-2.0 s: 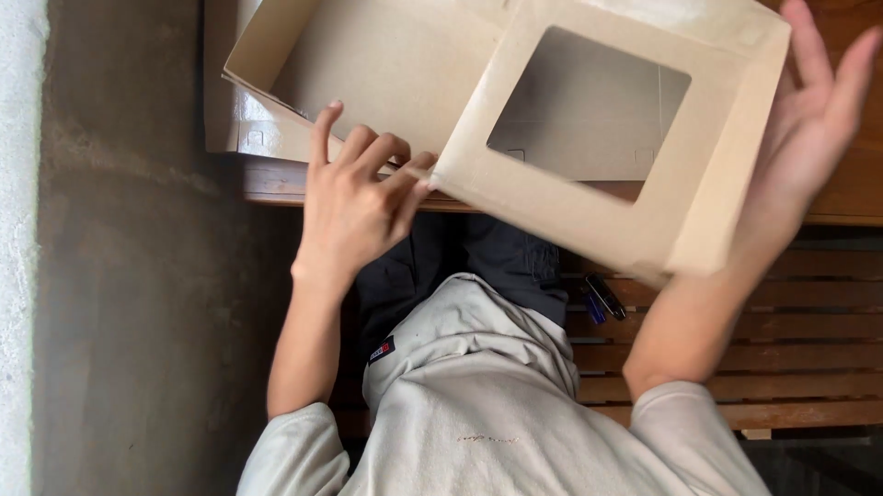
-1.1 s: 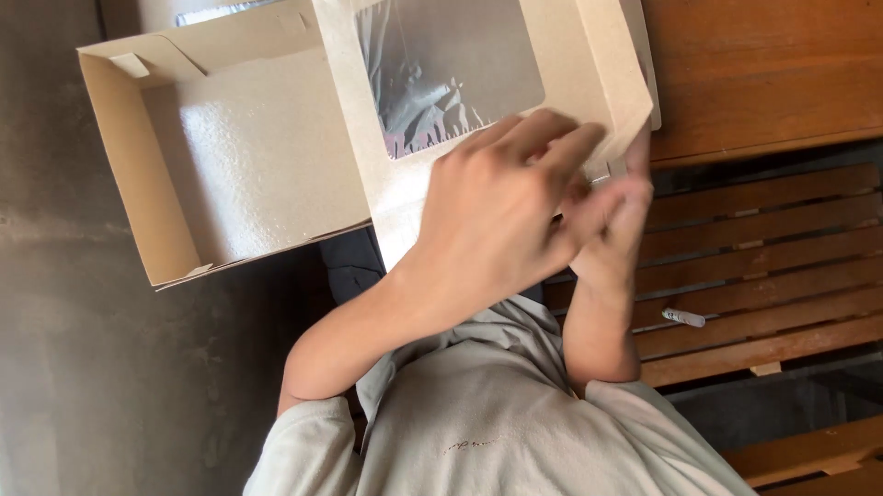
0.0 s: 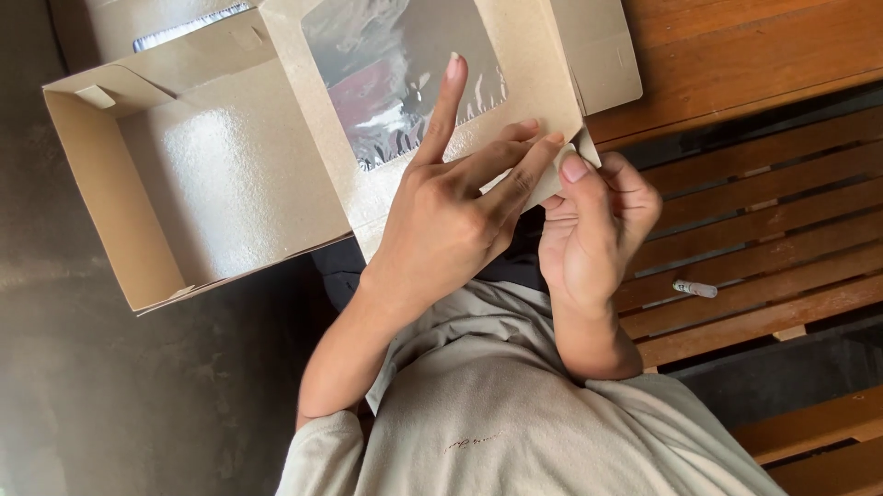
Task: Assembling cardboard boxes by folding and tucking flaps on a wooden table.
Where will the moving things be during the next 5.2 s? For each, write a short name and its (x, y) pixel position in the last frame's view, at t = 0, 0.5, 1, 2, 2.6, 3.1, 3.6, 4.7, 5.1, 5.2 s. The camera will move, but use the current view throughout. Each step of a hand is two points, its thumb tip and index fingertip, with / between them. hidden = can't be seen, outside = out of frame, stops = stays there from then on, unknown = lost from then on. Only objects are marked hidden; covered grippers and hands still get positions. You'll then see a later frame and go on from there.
assembled cardboard box with window lid: (317, 124) (307, 123) (301, 122) (299, 131) (358, 99) (252, 119) hidden (309, 45) (313, 60) (316, 56)
left hand: (520, 156)/(560, 133) (525, 153)/(555, 129) (529, 157)/(558, 130) (575, 141)/(539, 155) (188, 298)/(113, 278) (271, 323)/(114, 328) (351, 238)/(308, 187) (216, 146)/(192, 78) (224, 145)/(205, 98) (257, 147)/(217, 93)
right hand: (569, 164)/(569, 185) (560, 161)/(553, 176) (565, 154)/(565, 185) (551, 136)/(587, 75) outside unknown

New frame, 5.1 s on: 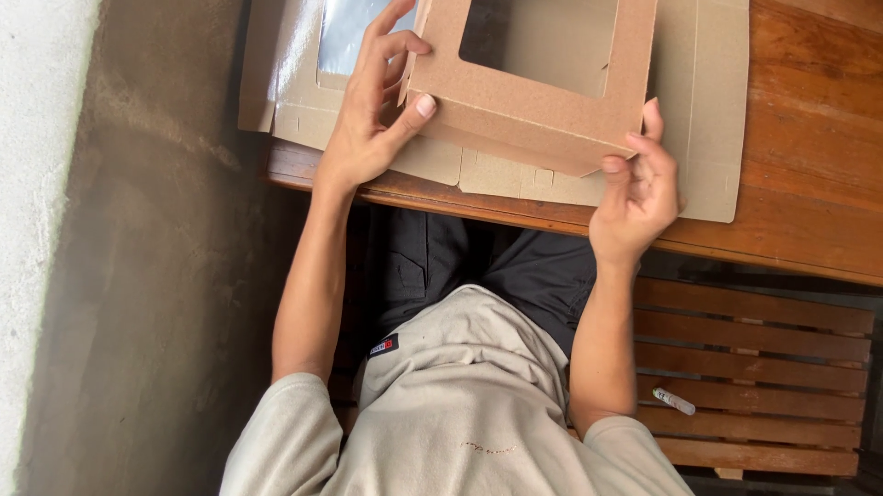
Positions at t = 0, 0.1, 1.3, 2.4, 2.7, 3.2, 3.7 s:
assembled cardboard box with window lid: (535, 69) (534, 67) (548, 91) (540, 89) (537, 87) (533, 78) (540, 74)
left hand: (435, 102)/(431, 55) (447, 116)/(438, 54) (480, 136)/(456, 72) (478, 130)/(450, 76) (476, 139)/(448, 74) (388, 77)/(384, 39) (445, 118)/(429, 92)
right hand: (613, 155)/(625, 139) (624, 151)/(630, 136) (658, 142)/(688, 113) (612, 149)/(625, 195) (607, 150)/(606, 166) (628, 129)/(619, 186) (635, 125)/(648, 167)

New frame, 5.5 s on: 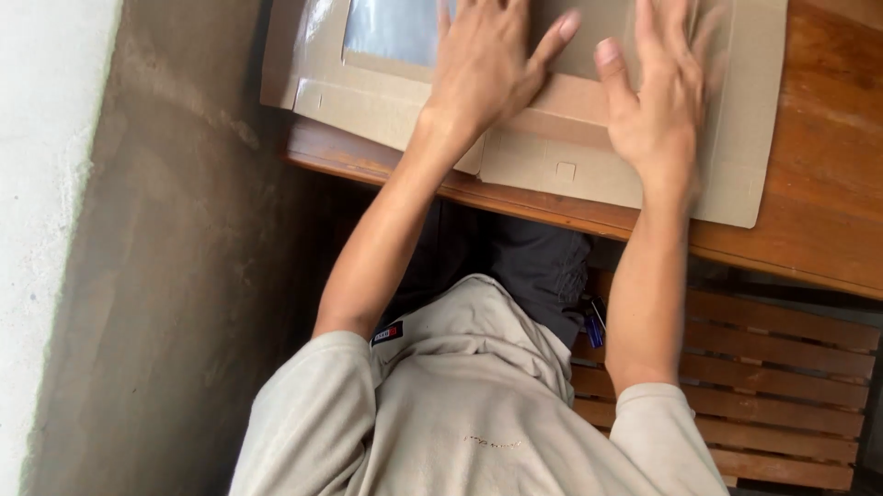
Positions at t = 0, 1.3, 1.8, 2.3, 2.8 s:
assembled cardboard box with window lid: (579, 62) (580, 26) (614, 43) (604, 31) (768, 70)
left hand: (574, 18)/outside (503, 32)/outside (527, 34)/outside (495, 16)/outside (588, 120)/(526, 8)
right hand: (604, 41)/outside (665, 69)/(684, 26) (703, 133)/(785, 24) (718, 204)/(718, 140) (747, 198)/(832, 202)

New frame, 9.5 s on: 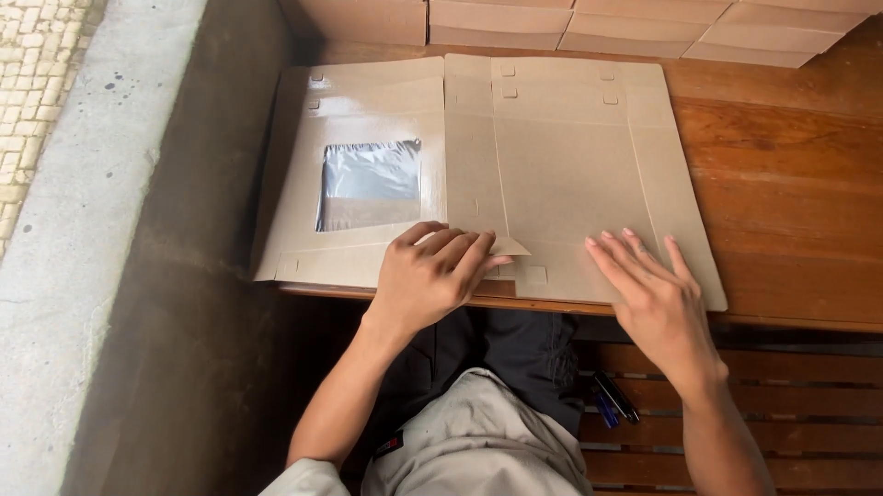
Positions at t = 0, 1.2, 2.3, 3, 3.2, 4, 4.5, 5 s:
flat cardboard box blank with window: (486, 176) (545, 188) (535, 207) (537, 220) (542, 222) (550, 215) (531, 201) (530, 195)
left hand: (510, 255)/(485, 241) (443, 297)/(447, 286) (427, 246)/(410, 171) (427, 232)/(410, 197) (430, 239)/(398, 207) (429, 246)/(392, 206) (396, 275)/(391, 223) (363, 269)/(371, 243)
right hand: (627, 281)/(591, 243) (482, 324)/(495, 279) (431, 288)/(458, 242) (338, 292)/(395, 260) (333, 291)/(381, 261) (490, 258)/(497, 250) (492, 265)/(511, 255) (477, 251)/(519, 193)

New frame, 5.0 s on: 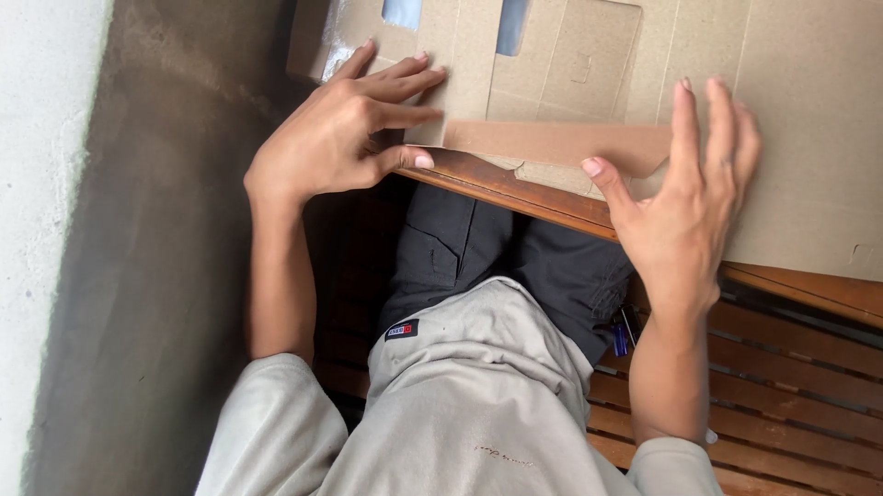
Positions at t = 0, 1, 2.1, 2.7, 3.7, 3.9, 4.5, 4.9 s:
flat cardboard box blank with window: (676, 96) (731, 99) (734, 88) (688, 93) (719, 92) stops
left hand: (427, 150)/(442, 114) (449, 76)/(475, 60) (412, 86)/(448, 67) (445, 100)/(448, 59) (590, 121)/(600, 13) (623, 122)/(647, 39) (588, 135)/(616, 30) (535, 119)/(566, 17)
right hand: (584, 163)/(677, 92) (637, 142)/(637, 113) (618, 149)/(630, 109) (611, 146)/(627, 112) (602, 157)/(624, 112) (606, 157)/(623, 116) (604, 156)/(628, 111) (602, 160)/(624, 117)

